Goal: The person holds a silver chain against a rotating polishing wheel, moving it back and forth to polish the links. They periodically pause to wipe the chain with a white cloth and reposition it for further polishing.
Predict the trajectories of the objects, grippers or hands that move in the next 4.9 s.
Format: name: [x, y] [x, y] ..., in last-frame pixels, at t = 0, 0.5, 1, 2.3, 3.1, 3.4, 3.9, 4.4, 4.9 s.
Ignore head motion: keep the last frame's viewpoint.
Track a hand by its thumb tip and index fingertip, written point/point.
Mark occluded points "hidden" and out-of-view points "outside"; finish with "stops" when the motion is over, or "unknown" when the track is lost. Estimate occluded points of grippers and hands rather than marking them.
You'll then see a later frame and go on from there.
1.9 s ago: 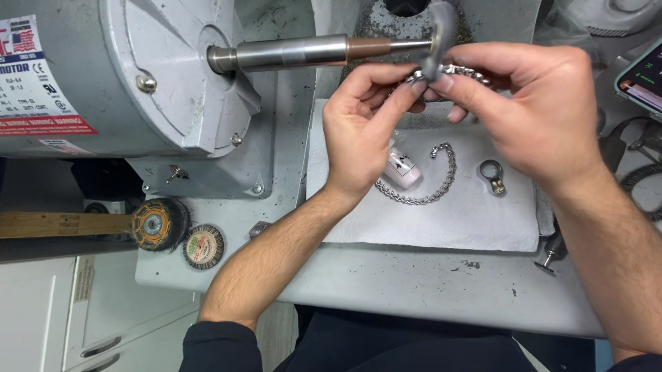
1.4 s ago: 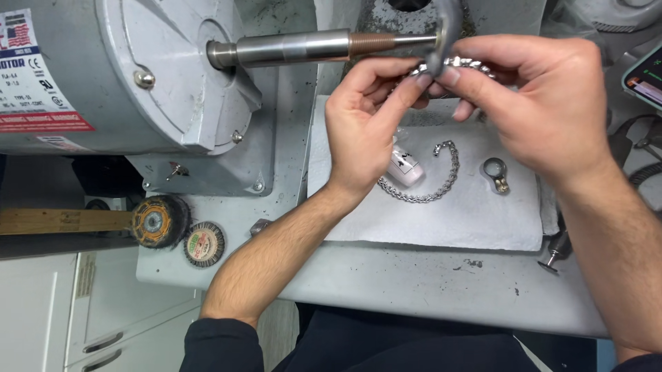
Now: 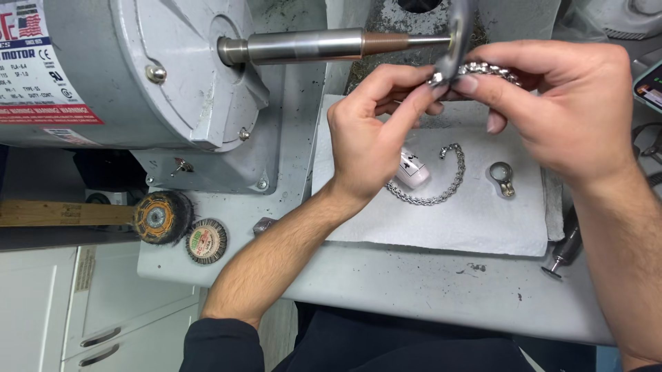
silver link chain: [468, 68] [465, 64] [465, 65] [455, 89] [465, 66] [466, 62] [464, 60] [469, 61] [469, 58]
left hand: [436, 87]/[435, 79] [436, 83]/[434, 70] [433, 84]/[433, 74] [432, 103]/[435, 87] [428, 82]/[430, 68] [431, 81]/[430, 68] [428, 81]/[428, 66] [437, 81]/[436, 67] [442, 83]/[436, 77]
right hand: [458, 75]/[462, 60] [458, 64]/[466, 56] [455, 63]/[461, 55] [455, 92]/[460, 84] [454, 74]/[455, 61] [457, 66]/[457, 58] [453, 63]/[452, 59] [462, 63]/[463, 59] [462, 62]/[462, 55]

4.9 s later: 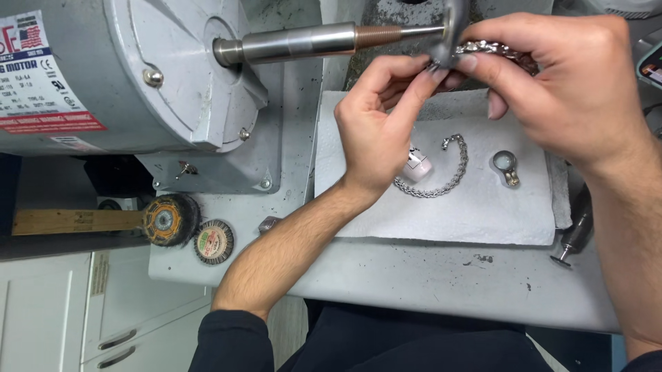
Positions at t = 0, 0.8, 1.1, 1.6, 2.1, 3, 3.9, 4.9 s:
silver link chain: [465, 48] [450, 71] [459, 58] [466, 45] [467, 45] [468, 45] [457, 81] [467, 51]
left hand: [438, 74]/[432, 69] [436, 89]/[433, 72] [434, 86]/[431, 69] [434, 75]/[433, 71] [433, 76]/[433, 67] [436, 76]/[435, 66] [444, 96]/[439, 86] [440, 75]/[432, 66]
right hand: [459, 52]/[458, 45] [463, 65]/[461, 55] [461, 61]/[459, 50] [462, 53]/[463, 39] [461, 53]/[464, 43] [463, 54]/[465, 45] [456, 83]/[466, 61] [458, 49]/[465, 42]

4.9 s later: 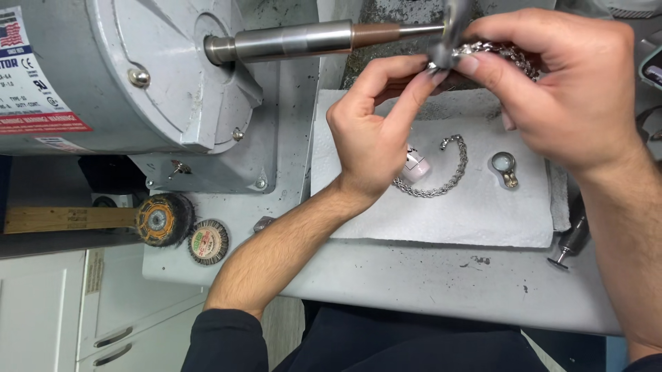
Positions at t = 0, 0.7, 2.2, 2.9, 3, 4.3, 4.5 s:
silver link chain: [463, 50] [461, 52] [461, 88] [459, 55] [459, 52] [486, 113] [486, 105]
left hand: [435, 75]/[428, 65] [429, 76]/[420, 68] [440, 98]/[436, 84] [431, 74]/[424, 66] [431, 71]/[425, 65] [459, 121]/[455, 112] [469, 121]/[464, 102]
right hand: [455, 48]/[462, 40] [452, 60]/[456, 54] [464, 96]/[475, 70] [450, 60]/[460, 47] [452, 57]/[451, 50] [488, 131]/[490, 115] [502, 120]/[502, 106]

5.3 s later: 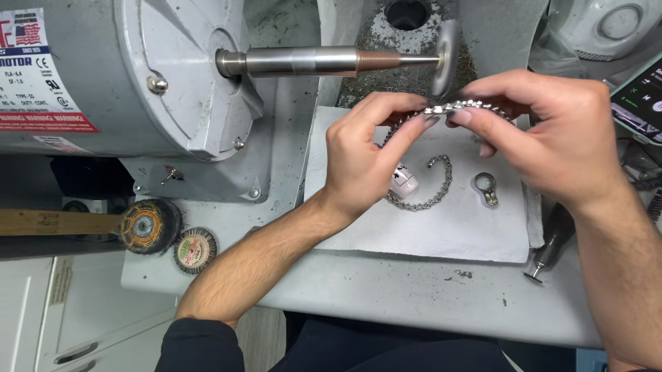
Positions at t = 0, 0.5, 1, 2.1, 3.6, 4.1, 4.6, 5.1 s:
silver link chain: [445, 107] [454, 81] [459, 80] [461, 80] [435, 263] [418, 211] [443, 208] [449, 204]
wrapped white polishing compound stick: [403, 181] [403, 181] [403, 181] [403, 181] [388, 164] [428, 116] [435, 109] [441, 110]
left hand: [426, 117]/[425, 105] [427, 96]/[419, 91] [431, 100]/[422, 93] [436, 100]/[427, 96] [400, 243]/[415, 248] [365, 213]/[390, 196] [417, 205]/[414, 200] [424, 204]/[420, 196]
right hand: [456, 111]/[465, 98] [451, 83]/[458, 71] [455, 83]/[460, 70] [457, 86]/[461, 73] [385, 181]/[410, 154] [417, 145]/[441, 114] [423, 129]/[442, 98] [432, 130]/[455, 103]

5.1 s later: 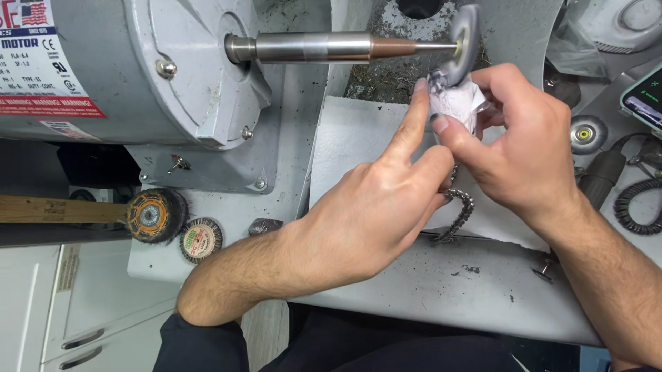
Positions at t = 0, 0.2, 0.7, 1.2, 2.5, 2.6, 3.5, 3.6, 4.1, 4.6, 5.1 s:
silver link chain: [459, 196] [461, 199] [461, 198] [441, 183] [447, 107] [447, 103] [469, 74] [470, 74] [468, 77] [468, 76] [466, 85]
wrapped white polishing compound stick: [453, 100] [454, 99] [454, 99] [431, 128] [416, 184] stops
left hand: [433, 196]/[429, 188] [435, 200]/[433, 185] [433, 201]/[432, 194] [409, 174]/[397, 165] [423, 119]/[417, 114] [428, 113]/[417, 111] [432, 92]/[433, 81] [435, 91]/[435, 83] [426, 94]/[421, 88] [438, 94]/[424, 90] [452, 106]/[440, 91]
right hand: [442, 121]/[467, 94] [442, 126]/[468, 93] [441, 125]/[470, 94] [416, 151]/[443, 135] [449, 116]/[453, 110] [448, 113]/[452, 101] [452, 83]/[447, 73] [453, 85]/[449, 74] [446, 85]/[442, 73] [462, 85]/[460, 72] [477, 90]/[475, 79]

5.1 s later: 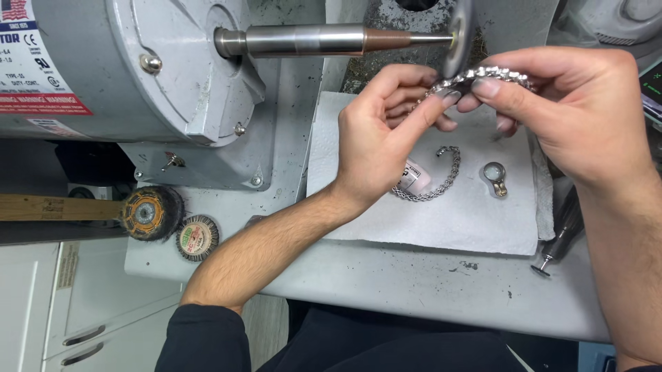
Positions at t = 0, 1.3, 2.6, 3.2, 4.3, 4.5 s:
silver link chain: [462, 76] [464, 65] [464, 62] [460, 77] [468, 63] [469, 61]
left hand: [448, 99]/[436, 84] [436, 85]/[434, 77] [435, 92]/[432, 79] [442, 101]/[435, 92] [443, 83]/[435, 82] [445, 84]/[435, 83]
right hand: [474, 82]/[472, 70] [473, 63]/[462, 60] [472, 61]/[463, 61] [485, 63]/[476, 67] [463, 63]/[468, 53] [464, 61]/[470, 52]

